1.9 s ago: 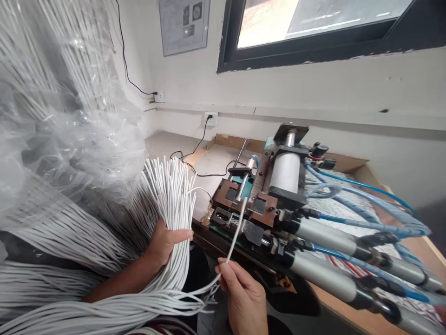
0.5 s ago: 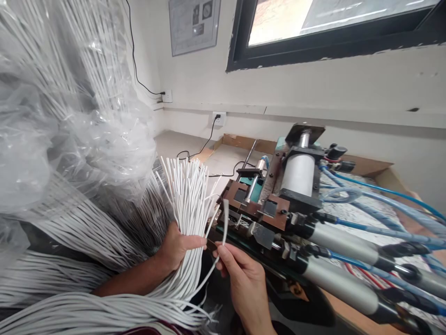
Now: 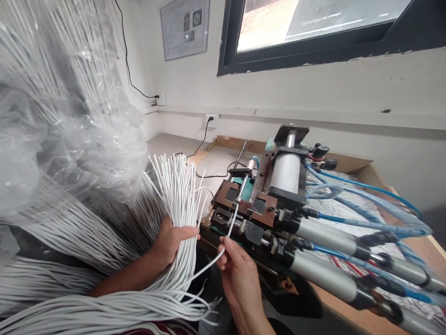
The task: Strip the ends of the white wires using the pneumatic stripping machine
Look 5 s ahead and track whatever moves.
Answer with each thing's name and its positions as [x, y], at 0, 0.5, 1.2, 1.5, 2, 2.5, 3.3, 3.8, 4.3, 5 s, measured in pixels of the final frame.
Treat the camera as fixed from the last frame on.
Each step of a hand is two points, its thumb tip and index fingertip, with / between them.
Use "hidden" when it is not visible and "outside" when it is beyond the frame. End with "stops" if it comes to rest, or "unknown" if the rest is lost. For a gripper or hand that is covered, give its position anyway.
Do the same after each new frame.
bundle of white wires: [183, 216] [185, 215] [185, 211] [189, 205] [192, 208] [194, 224] [192, 208] [196, 205] [196, 211] [184, 218]
white wire: [229, 233] [228, 242] [263, 267] [264, 263] [261, 260] [252, 250] [255, 250] [258, 249] [249, 246] [269, 295]
white wire: hidden [207, 225] [227, 238] [231, 231] [228, 233] [247, 249] [253, 249] [256, 247] [247, 246] [267, 292]
white wire: hidden hidden hidden hidden hidden [216, 228] [231, 229] [235, 221] [232, 225] [264, 290]
left hand: [199, 231]/[194, 224] [204, 233]/[201, 224] [203, 229]/[202, 221] [206, 224]/[202, 218] [212, 228]/[207, 219] [211, 246]/[208, 228] [210, 227]/[205, 221] [213, 225]/[210, 220] [212, 235]/[211, 223] [203, 239]/[198, 230]
right hand: [226, 237]/[221, 239] [211, 240]/[206, 240] [219, 252]/[214, 246] [226, 247]/[223, 244] [227, 241]/[221, 240] [219, 239]/[215, 237] [227, 235]/[221, 233] [231, 229]/[225, 232] [224, 227]/[214, 226] [224, 264]/[222, 259]

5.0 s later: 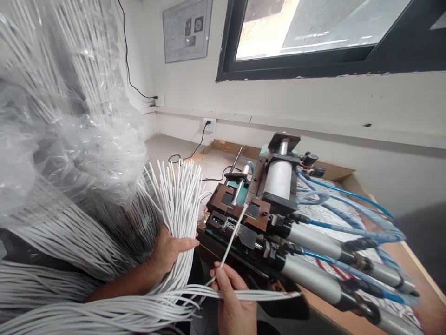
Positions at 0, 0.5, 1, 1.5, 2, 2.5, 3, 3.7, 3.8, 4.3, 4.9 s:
bundle of white wires: [180, 221] [180, 218] [181, 230] [169, 236] [171, 233] [174, 235] [173, 243] [165, 238] stops
white wire: [261, 297] [253, 289] hidden hidden hidden hidden hidden hidden hidden hidden hidden
white wire: [259, 294] [251, 287] hidden hidden hidden hidden hidden hidden hidden hidden hidden
white wire: [256, 292] [250, 284] hidden hidden hidden hidden hidden hidden hidden hidden hidden
white wire: hidden hidden [201, 231] [203, 244] [219, 247] [218, 249] hidden hidden hidden hidden hidden
white wire: hidden hidden hidden hidden hidden hidden [199, 218] [226, 251] [227, 255] [221, 253] [218, 250]
left hand: [199, 242]/[194, 233] [199, 240]/[194, 228] [198, 254]/[193, 240] [185, 260]/[185, 250] [187, 257]/[187, 248] [189, 259]/[189, 249] [190, 274]/[189, 257] [175, 259]/[177, 242] [177, 259]/[180, 245] [180, 258]/[182, 245] [180, 258]/[181, 247]
right hand: [219, 267]/[216, 262] [217, 268]/[212, 267] [189, 282]/[191, 292] [198, 250]/[194, 258] [209, 278]/[200, 277] [211, 272]/[203, 275] [204, 226]/[195, 226] [222, 260]/[215, 255] [220, 266]/[216, 256] [217, 263]/[209, 260] [217, 261]/[208, 258]

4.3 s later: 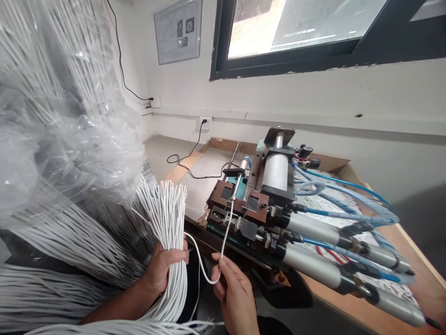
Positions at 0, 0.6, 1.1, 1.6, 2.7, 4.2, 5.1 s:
bundle of white wires: [170, 234] [169, 235] [170, 235] [171, 235] [170, 232] [177, 240] [180, 234]
white wire: [223, 248] [220, 245] [220, 245] [234, 227] [228, 226] [218, 306] [206, 276]
left hand: [183, 255]/[184, 242] [183, 255]/[184, 244] [184, 256]/[185, 244] [184, 255]/[185, 243] [183, 252]/[183, 240] [188, 262]/[190, 250] [196, 251]/[200, 242]
right hand: [220, 258]/[212, 255] [220, 255]/[211, 253] [219, 255]/[210, 254] [232, 230]/[217, 232] [229, 225]/[213, 235] [214, 275]/[211, 290] [213, 236]/[208, 234]

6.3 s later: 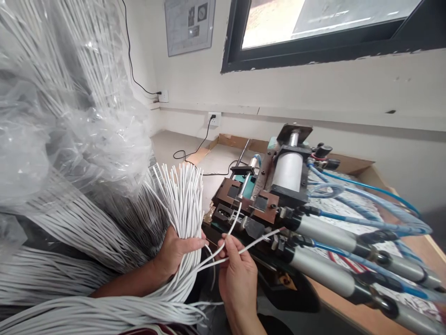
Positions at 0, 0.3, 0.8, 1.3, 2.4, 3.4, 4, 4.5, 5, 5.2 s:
bundle of white wires: [187, 223] [188, 220] [193, 224] [192, 218] [200, 208] [204, 212] [203, 210] [203, 213] [202, 217] [202, 218]
white wire: [213, 262] [218, 263] [216, 281] [219, 272] [220, 259] [220, 265] [223, 264] [222, 268] [224, 273] [225, 274]
white wire: [230, 232] [229, 228] [250, 244] [252, 246] hidden hidden hidden hidden hidden hidden
small bunch of stripped white wires: hidden hidden hidden hidden [259, 238] [255, 237] [264, 246] [262, 252] [262, 261] [253, 248]
left hand: [204, 242]/[203, 237] [204, 240]/[202, 232] [207, 247]/[206, 238] [207, 236]/[205, 232] [214, 227]/[210, 217] [216, 232]/[216, 221] [217, 230]/[214, 218] [215, 235]/[212, 225] unknown
right hand: [228, 236]/[225, 237] [226, 231]/[227, 233] [221, 236]/[217, 237] [227, 232]/[225, 237] [228, 225]/[229, 229] [220, 226]/[214, 225] [225, 229]/[224, 233] [225, 237]/[223, 238] [224, 246]/[220, 247] [220, 239]/[216, 236]

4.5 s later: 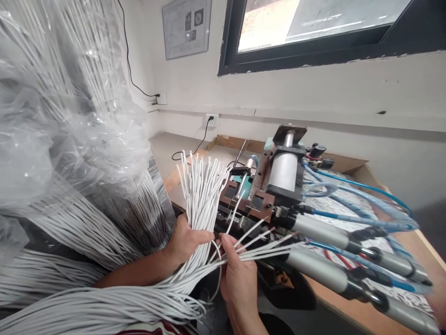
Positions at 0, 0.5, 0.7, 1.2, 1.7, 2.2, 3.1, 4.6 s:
bundle of white wires: [201, 214] [201, 218] [201, 219] [199, 210] [197, 212] [196, 213] [200, 219] [196, 224]
white wire: [220, 268] [223, 272] [224, 274] [220, 263] [220, 268] [221, 272] [210, 263] [216, 270]
small bunch of stripped white wires: [259, 251] [259, 260] [251, 248] [258, 249] [256, 247] [265, 278] hidden hidden
right hand: [223, 237]/[222, 238] [222, 246]/[219, 247] [218, 239]/[215, 237] [225, 231]/[226, 230] [220, 231]/[216, 230] [223, 259]/[221, 263] [207, 272]/[213, 299] [221, 247]/[216, 249]

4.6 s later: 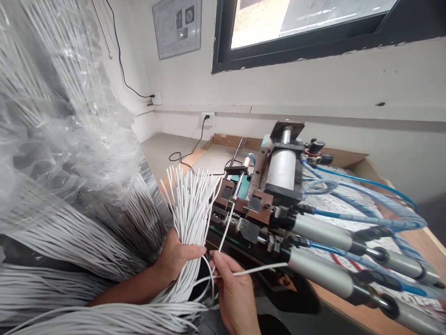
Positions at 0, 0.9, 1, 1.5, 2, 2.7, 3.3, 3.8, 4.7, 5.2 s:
white wire: [212, 277] [216, 289] [216, 290] [212, 282] [215, 291] [215, 288] [213, 293] [216, 291] [214, 281] [213, 275]
small bunch of stripped white wires: [252, 271] [242, 252] [248, 254] [259, 269] [250, 250] [246, 250] [266, 279] [263, 268] hidden hidden
left hand: [205, 250]/[200, 239] [211, 262]/[211, 245] [211, 261]/[209, 245] [204, 248]/[200, 234] [208, 256]/[205, 240] [208, 258]/[207, 237] [205, 258]/[201, 248] [205, 255]/[199, 245] [209, 259]/[207, 242] [205, 249]/[200, 242]
right hand: [218, 252]/[212, 254] [213, 245]/[209, 241] [217, 245]/[213, 243] [217, 262]/[212, 268] [212, 246]/[209, 246] [216, 245]/[210, 242] [218, 269]/[214, 273] [219, 262]/[214, 269] [221, 243]/[215, 250] [227, 240]/[223, 255]

